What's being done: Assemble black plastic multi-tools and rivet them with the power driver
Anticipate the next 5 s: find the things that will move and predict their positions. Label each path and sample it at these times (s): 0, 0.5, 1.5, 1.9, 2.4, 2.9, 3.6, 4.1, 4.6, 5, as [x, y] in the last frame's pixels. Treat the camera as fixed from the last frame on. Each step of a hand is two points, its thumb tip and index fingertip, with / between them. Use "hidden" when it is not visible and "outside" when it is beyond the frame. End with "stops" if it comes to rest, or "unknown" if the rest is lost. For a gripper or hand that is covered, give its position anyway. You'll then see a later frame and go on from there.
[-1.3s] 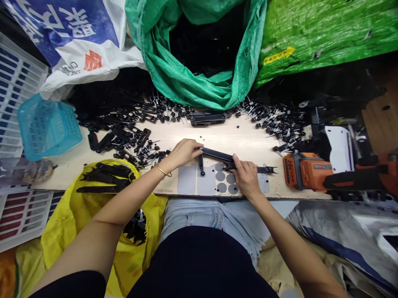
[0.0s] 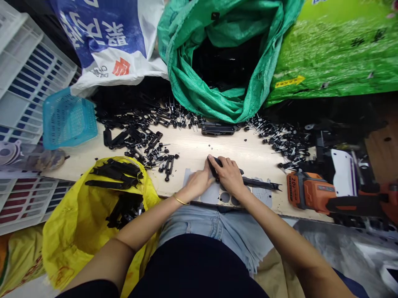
black folding plastic assembly: [239, 177] [238, 183] [241, 174] [217, 142] [221, 139] [215, 137] stops
black plastic channel body: hidden hidden hidden hidden [235, 71] [237, 111] [239, 167] [237, 170] stops
short black plastic link: hidden hidden hidden hidden hidden hidden [168, 125] [224, 166] stops
left hand: [212, 175]/[208, 163] [220, 185]/[236, 169] [242, 179]/[245, 155] [233, 152]/[235, 131] [234, 142]/[234, 124] [228, 137]/[224, 119] [173, 133]/[173, 134] [226, 169]/[225, 164] stops
right hand: [219, 169]/[207, 157] [250, 192]/[255, 187] [231, 153]/[219, 150] [269, 122]/[266, 123] [236, 71]/[234, 68] unknown

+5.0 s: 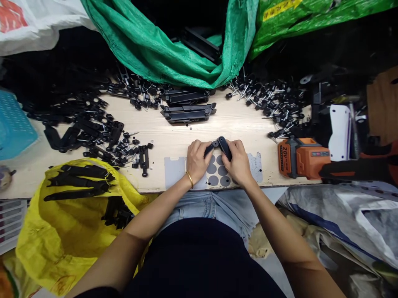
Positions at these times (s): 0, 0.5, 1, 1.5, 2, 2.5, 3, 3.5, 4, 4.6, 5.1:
black plastic channel body: [225, 149] [225, 149] [226, 149] [228, 148] [226, 147] [227, 149] [229, 148] [230, 146] [229, 146] [213, 162] [210, 158]
short black plastic link: [211, 147] [210, 148] [213, 145] [216, 143] [216, 141] [216, 141] hidden hidden hidden [196, 149] [195, 148]
left hand: [212, 148]/[213, 144] [212, 149]/[213, 143] [214, 147]/[216, 140] [215, 144]/[214, 136] [216, 144]/[216, 136] [219, 143]/[221, 137] [220, 139]/[224, 132] [225, 138]/[226, 133] [223, 139]/[226, 137] [198, 149]/[201, 138] [197, 147]/[200, 140]
right hand: [224, 153]/[220, 139] [224, 153]/[221, 139] [225, 153]/[221, 140] [225, 153]/[222, 140] [225, 153]/[222, 140] [225, 154]/[221, 139] [228, 154]/[225, 136] [229, 151]/[226, 135] [228, 151]/[225, 136] [318, 67]/[343, 61] [324, 56]/[297, 83]

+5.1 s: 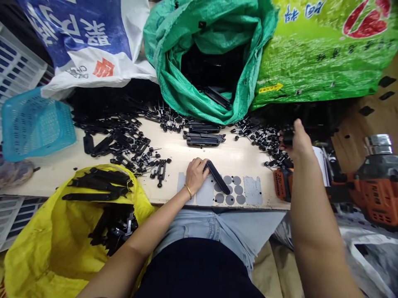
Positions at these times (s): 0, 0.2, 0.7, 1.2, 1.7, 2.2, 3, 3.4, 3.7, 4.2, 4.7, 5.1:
black plastic channel body: [218, 177] [219, 178] [225, 176] [229, 190] [227, 188] [229, 183] [229, 198] [226, 196] [224, 200] [224, 204] [229, 202] [219, 175]
short black plastic link: [205, 167] [208, 177] [217, 207] [225, 222] [223, 218] [227, 219] [229, 235] [222, 233] [225, 239] [227, 247] [225, 239] [198, 190]
black forked plastic arm: [289, 137] [278, 154] [267, 174] [262, 175] [255, 173] [257, 174] [255, 172] [251, 175] [249, 177] [248, 177] [254, 172] [250, 178]
left hand: [207, 167]/[210, 161] [208, 172]/[212, 157] [226, 180]/[224, 174] [229, 196]/[232, 190] [226, 193]/[230, 183] [237, 187]/[231, 183] [241, 211]/[233, 190] [233, 205]/[232, 190] [226, 206]/[229, 197] [226, 209]/[227, 200] [226, 208]/[226, 200] [215, 177]/[218, 170]
right hand: [294, 119]/[280, 130] [279, 155]/[273, 159] [252, 171]/[246, 174] [245, 173]/[247, 181] [240, 175]/[240, 183] [244, 176]/[241, 181] [249, 175]/[235, 183] [244, 175]/[234, 184] [243, 178]/[232, 187] [240, 179]/[232, 191] [244, 178]/[235, 191] [240, 178]/[238, 189]

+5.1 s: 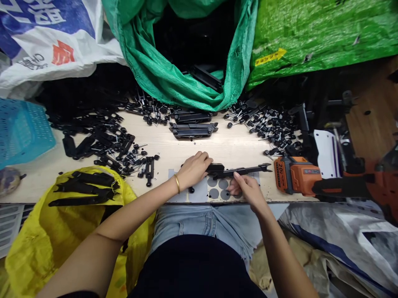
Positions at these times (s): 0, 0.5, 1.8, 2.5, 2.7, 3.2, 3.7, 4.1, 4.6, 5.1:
black plastic channel body: [211, 169] [216, 166] [206, 162] [207, 161] [207, 162] [208, 163] [210, 162] [210, 163] [205, 159] [204, 158]
short black plastic link: [191, 185] [193, 187] [189, 171] [190, 171] [190, 171] [190, 171] [190, 169] [191, 171] [190, 166] [192, 160]
black forked plastic arm: [246, 171] [244, 162] [238, 173] [246, 173] [249, 173] [250, 174] [251, 175] [250, 173] [237, 174] [236, 173]
black-headed metal pin: hidden hidden [146, 119] [182, 155] [186, 156] [187, 155] [190, 153] hidden hidden hidden
black-headed metal pin: hidden hidden [246, 142] [227, 164] [225, 164] hidden hidden hidden hidden hidden
left hand: [207, 171]/[212, 163] [207, 167]/[212, 161] [147, 123]/[149, 118] [179, 154]/[184, 152] [183, 155]/[190, 153] [183, 154]/[190, 152] [192, 156]/[194, 151] [192, 171]/[185, 150] [192, 172]/[186, 154] [191, 170]/[184, 153]
right hand: [234, 172]/[233, 183] [220, 173]/[221, 161] [246, 144]/[252, 142] [227, 166]/[223, 164] [225, 167]/[222, 162] [226, 176]/[225, 161] [226, 175]/[227, 161] [228, 175]/[228, 161] [201, 161]/[186, 149] [200, 163]/[187, 151]

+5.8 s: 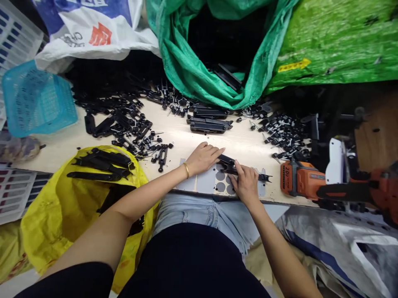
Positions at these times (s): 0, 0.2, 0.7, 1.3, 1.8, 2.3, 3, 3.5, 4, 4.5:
black plastic channel body: [226, 162] [226, 162] [220, 166] [214, 199] [223, 194] [231, 193] [216, 143] [221, 132] [215, 138] [215, 138]
black forked plastic arm: [256, 176] [258, 175] [260, 175] [234, 212] [239, 200] [250, 192] hidden hidden hidden hidden
black plastic channel body: [228, 78] [228, 78] [228, 78] [228, 78] [228, 78] [228, 78] [230, 75] [252, 126] [235, 167] [226, 161]
left hand: [220, 159]/[225, 149] [219, 158]/[225, 150] [220, 178]/[233, 159] [215, 206]/[229, 194] [236, 208]/[232, 183] [246, 207]/[250, 175] [233, 148]/[233, 123] [222, 125]/[222, 109] [154, 91]/[158, 95] [207, 164]/[214, 152]
right hand: [232, 175]/[235, 160] [236, 171]/[233, 157] [248, 174]/[241, 158] [234, 218]/[240, 213] [231, 209]/[239, 220] [221, 175]/[215, 159] [238, 81]/[240, 76] [259, 128]/[258, 124] [240, 178]/[241, 168] [226, 164]/[226, 160]

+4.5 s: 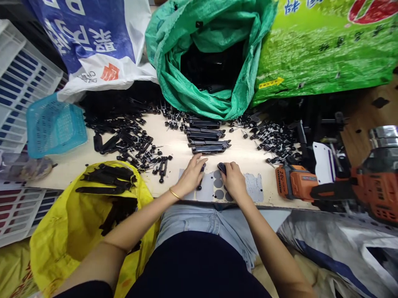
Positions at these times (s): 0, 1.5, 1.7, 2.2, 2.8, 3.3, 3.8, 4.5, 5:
black plastic channel body: [223, 169] [226, 171] [225, 171] [226, 172] [226, 171] [232, 183] [232, 181] [231, 179] [227, 185]
short black plastic link: [201, 175] [218, 169] [218, 168] hidden hidden [220, 170] [221, 168] [225, 193] [229, 218]
black forked plastic arm: hidden hidden hidden hidden hidden hidden [299, 127] [251, 164] [256, 163]
left hand: [203, 172]/[209, 160] [218, 170]/[218, 163] [219, 170]/[221, 163] [221, 167]/[224, 161] [220, 169]/[225, 162] [221, 169]/[226, 164] [221, 169]/[225, 163] [224, 179]/[227, 176] [230, 190]/[230, 186]
right hand: [222, 171]/[222, 167] [225, 174]/[223, 164] [225, 174]/[223, 164] [226, 176]/[223, 164] [227, 175]/[224, 164] [245, 159]/[247, 150] [299, 132]/[297, 122] [245, 175]/[255, 180] [246, 164]/[242, 167]

